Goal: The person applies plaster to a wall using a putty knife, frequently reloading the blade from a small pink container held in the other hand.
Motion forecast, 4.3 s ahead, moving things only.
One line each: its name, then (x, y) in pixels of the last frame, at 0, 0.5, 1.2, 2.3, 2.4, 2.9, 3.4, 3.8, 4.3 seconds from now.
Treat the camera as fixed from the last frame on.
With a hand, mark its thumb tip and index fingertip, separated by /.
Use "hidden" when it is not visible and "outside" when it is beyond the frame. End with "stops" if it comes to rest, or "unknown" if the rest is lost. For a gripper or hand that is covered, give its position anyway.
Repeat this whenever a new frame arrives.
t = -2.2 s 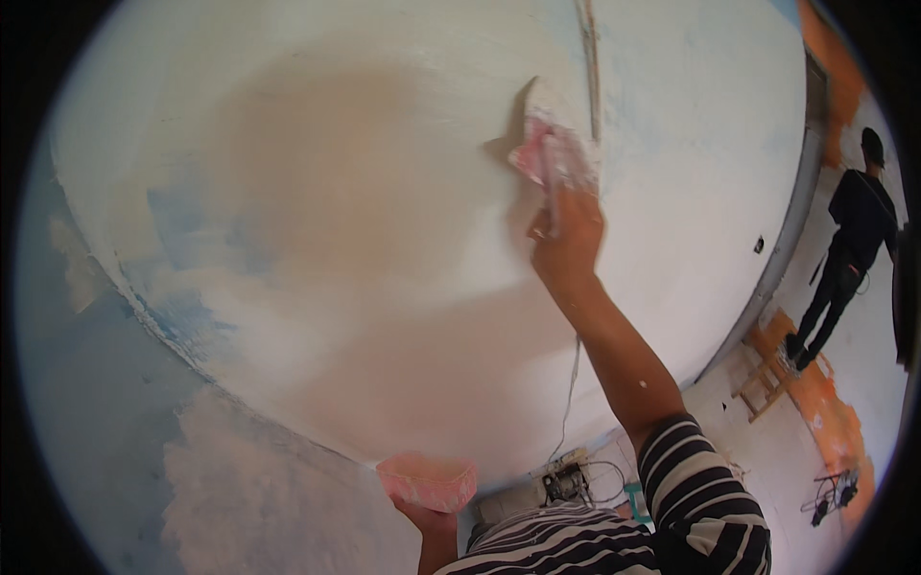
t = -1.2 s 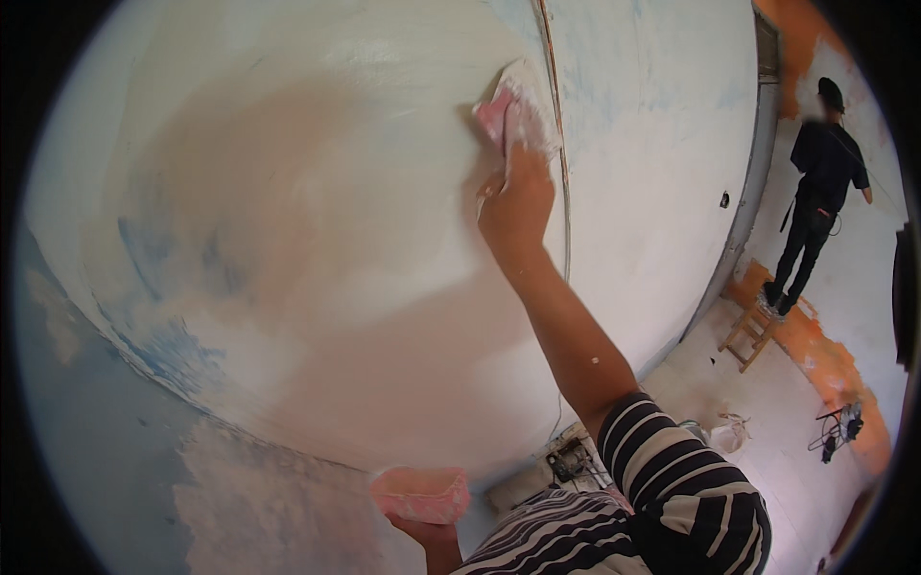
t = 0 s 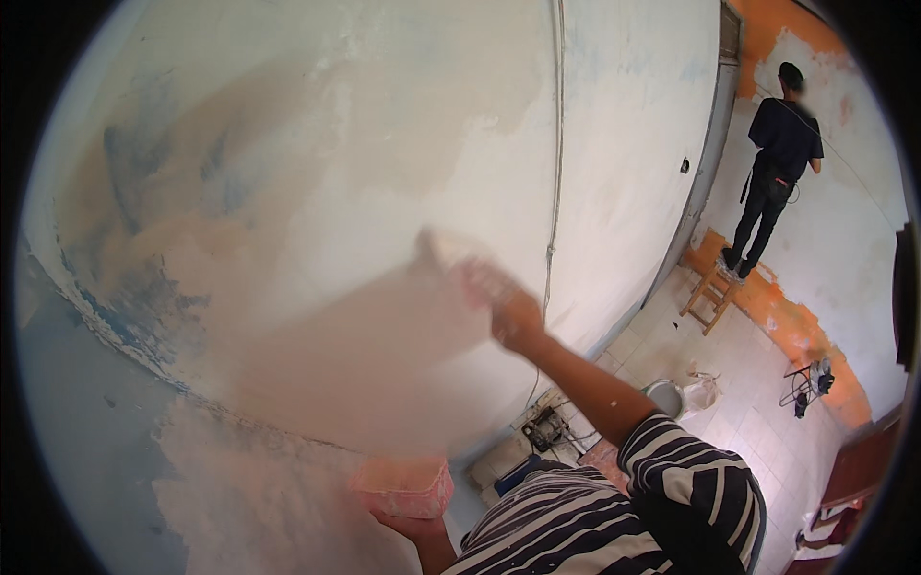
red putty knife blade: (463, 264) (503, 225) (492, 202) (573, 108) (542, 97) (566, 85) (555, 150) (438, 348) (445, 350)
left hand: (366, 492)/(377, 467) (354, 485)/(364, 462) (364, 485)/(375, 460) (369, 483)/(381, 457) (370, 486)/(377, 458) (368, 490)/(379, 462) (367, 488)/(377, 466) (358, 492)/(369, 467) (356, 475)/(365, 456)
right hand: (497, 298)/(472, 274) (526, 263)/(511, 228) (530, 238)/(495, 215) (581, 159)/(575, 120) (564, 155)/(547, 114) (568, 120)/(560, 89) (555, 186)/(552, 134) (477, 361)/(442, 354) (478, 360)/(451, 348)

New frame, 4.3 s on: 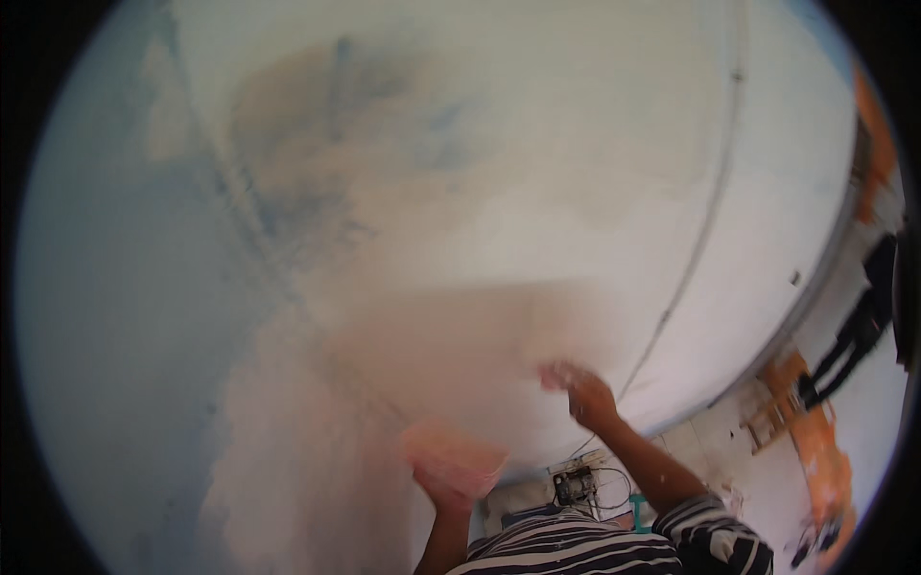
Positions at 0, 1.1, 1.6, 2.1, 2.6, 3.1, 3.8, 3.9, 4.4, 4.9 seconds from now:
pink plastic container: (455, 460) (436, 421) (444, 438) (441, 440) (419, 457) (417, 463) (446, 444) (451, 443) (452, 438) (437, 433)
red putty knife blade: (550, 369) (533, 443) (546, 420) (474, 432) (451, 455) (431, 486) (470, 456) (474, 459) (483, 463) (513, 421)
left hand: (413, 446)/(432, 433) (376, 447)/(392, 403) (391, 438)/(418, 395) (378, 449)/(409, 401) (364, 454)/(403, 404) (350, 457)/(391, 404) (368, 471)/(399, 405) (381, 464)/(409, 396) (387, 454)/(404, 377) (365, 441)/(389, 374)
right hand: (573, 390)/(557, 370) (554, 467)/(556, 451) (584, 426)/(589, 403) (510, 448)/(490, 426) (491, 464)/(466, 444) (469, 492)/(448, 471) (488, 463)/(476, 427) (486, 467)/(478, 433) (490, 474)/(495, 451) (527, 415)/(535, 401)

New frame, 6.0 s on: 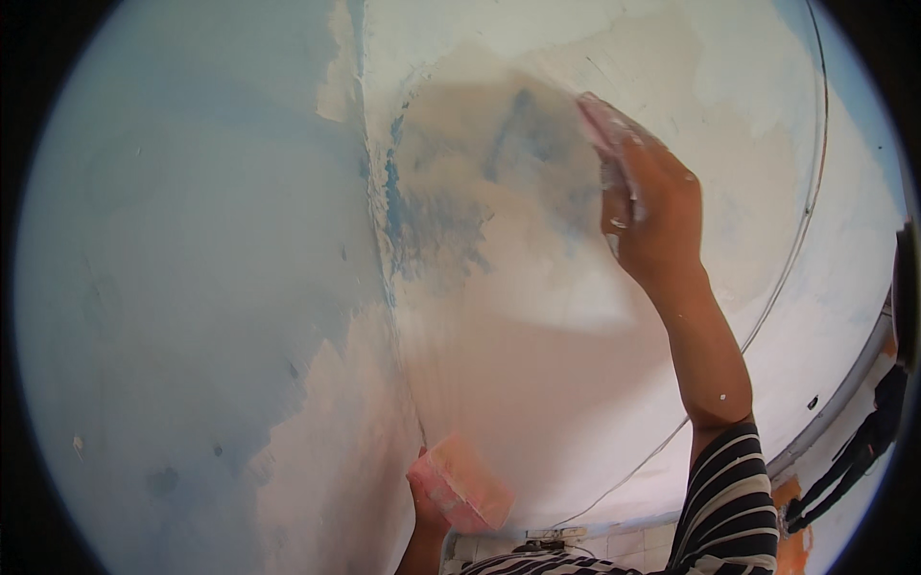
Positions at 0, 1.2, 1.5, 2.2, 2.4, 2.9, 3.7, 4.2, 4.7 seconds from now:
pink plastic container: (460, 484) (459, 495) (461, 498) (460, 497) (456, 496) (462, 499) (459, 502) (462, 508) (460, 512)
red putty knife blade: (600, 129) (587, 130) (468, 341) (699, 69) (468, 322) (456, 334) (618, 74) (554, 119) (558, 103)
left hand: (404, 470)/(441, 444) (408, 475)/(446, 458) (408, 479)/(448, 460) (409, 477)/(448, 459) (405, 480)/(443, 463) (411, 480)/(449, 465) (408, 482)/(449, 464) (406, 490)/(446, 472) (408, 493)/(450, 479)
right hand: (607, 162)/(591, 108) (608, 186)/(577, 140) (518, 349)/(494, 324) (702, 111)/(710, 77) (502, 334)/(484, 315) (494, 353)/(462, 334) (631, 142)/(621, 118) (573, 176)/(544, 133) (588, 160)/(577, 130)

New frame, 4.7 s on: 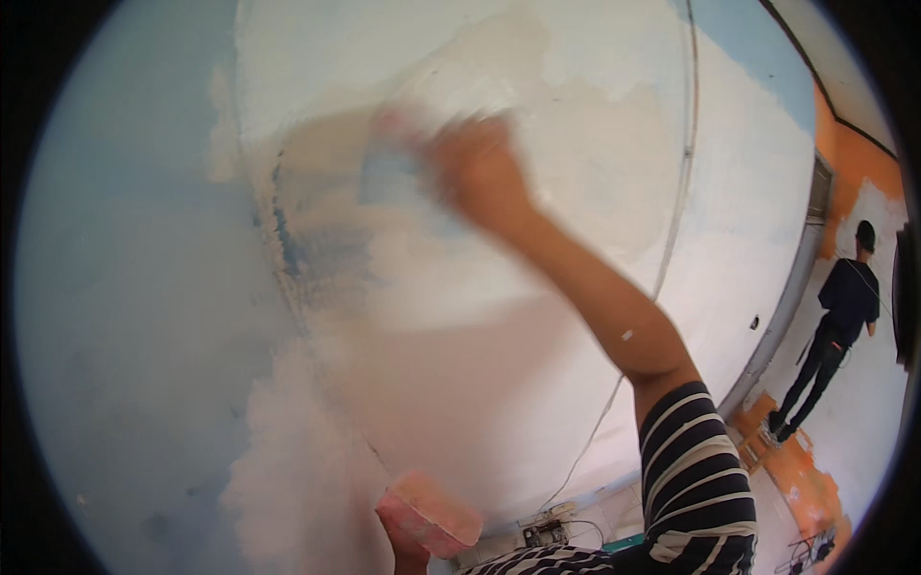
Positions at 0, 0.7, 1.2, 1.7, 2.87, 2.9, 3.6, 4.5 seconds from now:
pink plastic container: (430, 513) (420, 507) (428, 512) (423, 514) (415, 516) (417, 515) (428, 507) (435, 475)
red putty knife blade: (410, 122) (465, 63) (457, 80) (507, 41) (398, 244) (384, 278) (428, 339) (511, 407)
left hand: (376, 507)/(410, 485) (366, 503)/(395, 477) (377, 505)/(405, 485) (377, 499)/(404, 486) (373, 508)/(403, 494) (373, 507)/(403, 493) (382, 495)/(407, 490) (392, 486)/(401, 452)
right hand: (445, 166)/(430, 142) (485, 104)/(462, 72) (476, 108)/(455, 78) (528, 83)/(516, 50) (442, 282)/(427, 259) (416, 316)/(396, 291) (459, 355)/(438, 337) (536, 409)/(523, 402)

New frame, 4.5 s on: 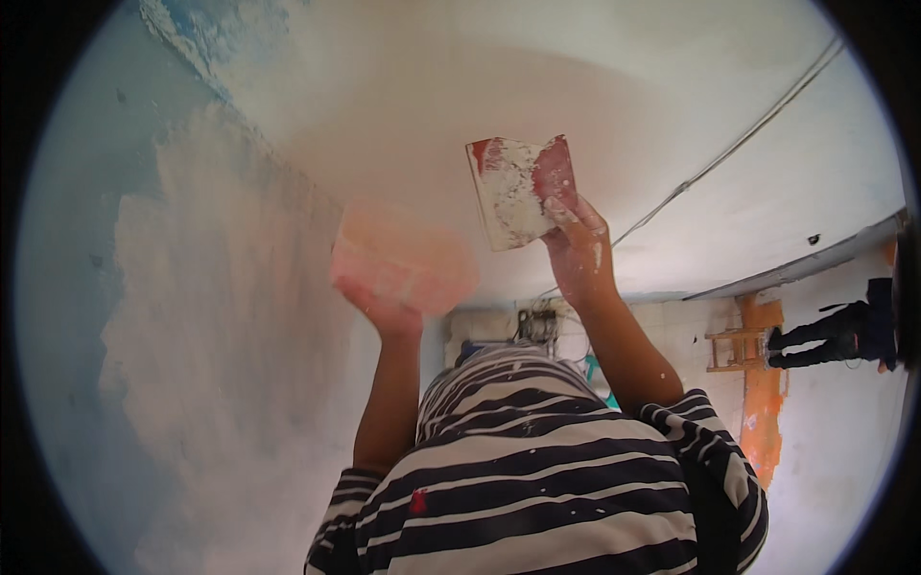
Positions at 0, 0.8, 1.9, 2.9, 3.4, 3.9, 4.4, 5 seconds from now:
pink plastic container: (404, 262) (461, 250) (453, 234) (402, 245) (398, 255) (393, 253) (359, 279) (411, 226)
red putty knife blade: (521, 187) (558, 241) (520, 275) (547, 275) (532, 204) (514, 255) (556, 227) (553, 229)
left hand: (343, 280)/(367, 227) (372, 262)/(404, 209) (416, 231)/(448, 207) (369, 255)/(381, 229) (420, 292)/(343, 274) (448, 306)/(393, 300) (426, 320)/(347, 296) (400, 285)/(359, 212)
right hand: (555, 201)/(540, 183) (581, 269)/(579, 249) (547, 302)/(559, 275) (554, 288)/(551, 281) (542, 237)/(556, 216) (542, 273)/(539, 267) (588, 244)/(581, 227) (590, 224)/(568, 182)

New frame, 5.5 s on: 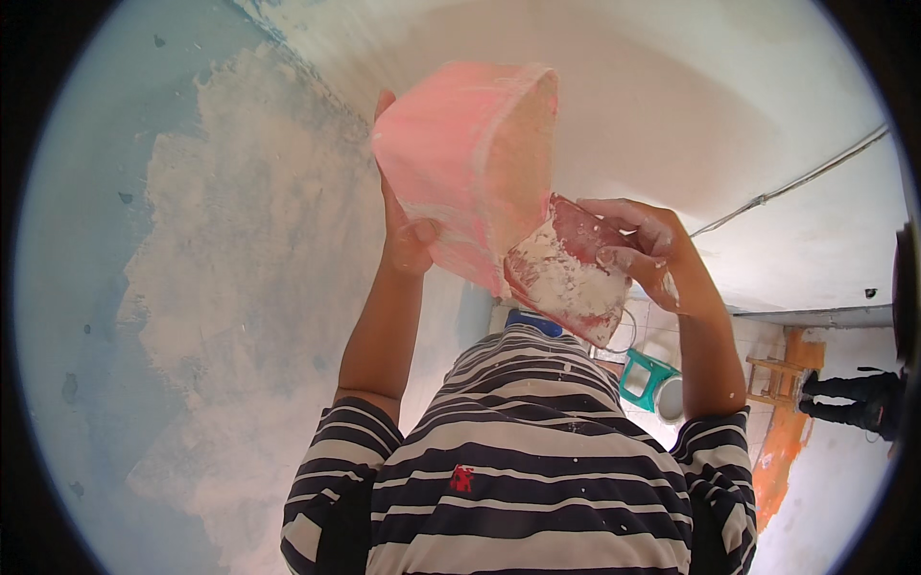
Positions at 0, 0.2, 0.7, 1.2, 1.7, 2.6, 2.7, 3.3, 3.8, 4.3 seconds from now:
pink plastic container: (468, 170) (434, 158) (413, 203) (401, 228) (414, 231) (430, 236) (435, 240) (423, 239) stops
red putty knife blade: (570, 267) (555, 261) (543, 227) hidden outside hidden hidden (325, 54) (299, 48) outside
left hand: (433, 222)/(390, 117) (391, 212)/(399, 158) (391, 228)/(415, 194) (371, 235)/(397, 204) (376, 245)/(405, 211) (386, 251)/(420, 214) (393, 252)/(429, 215) (384, 256)/(416, 219) stops
right hand: (607, 255)/(580, 207) (588, 252)/(568, 207) (599, 254)/(586, 157) unknown

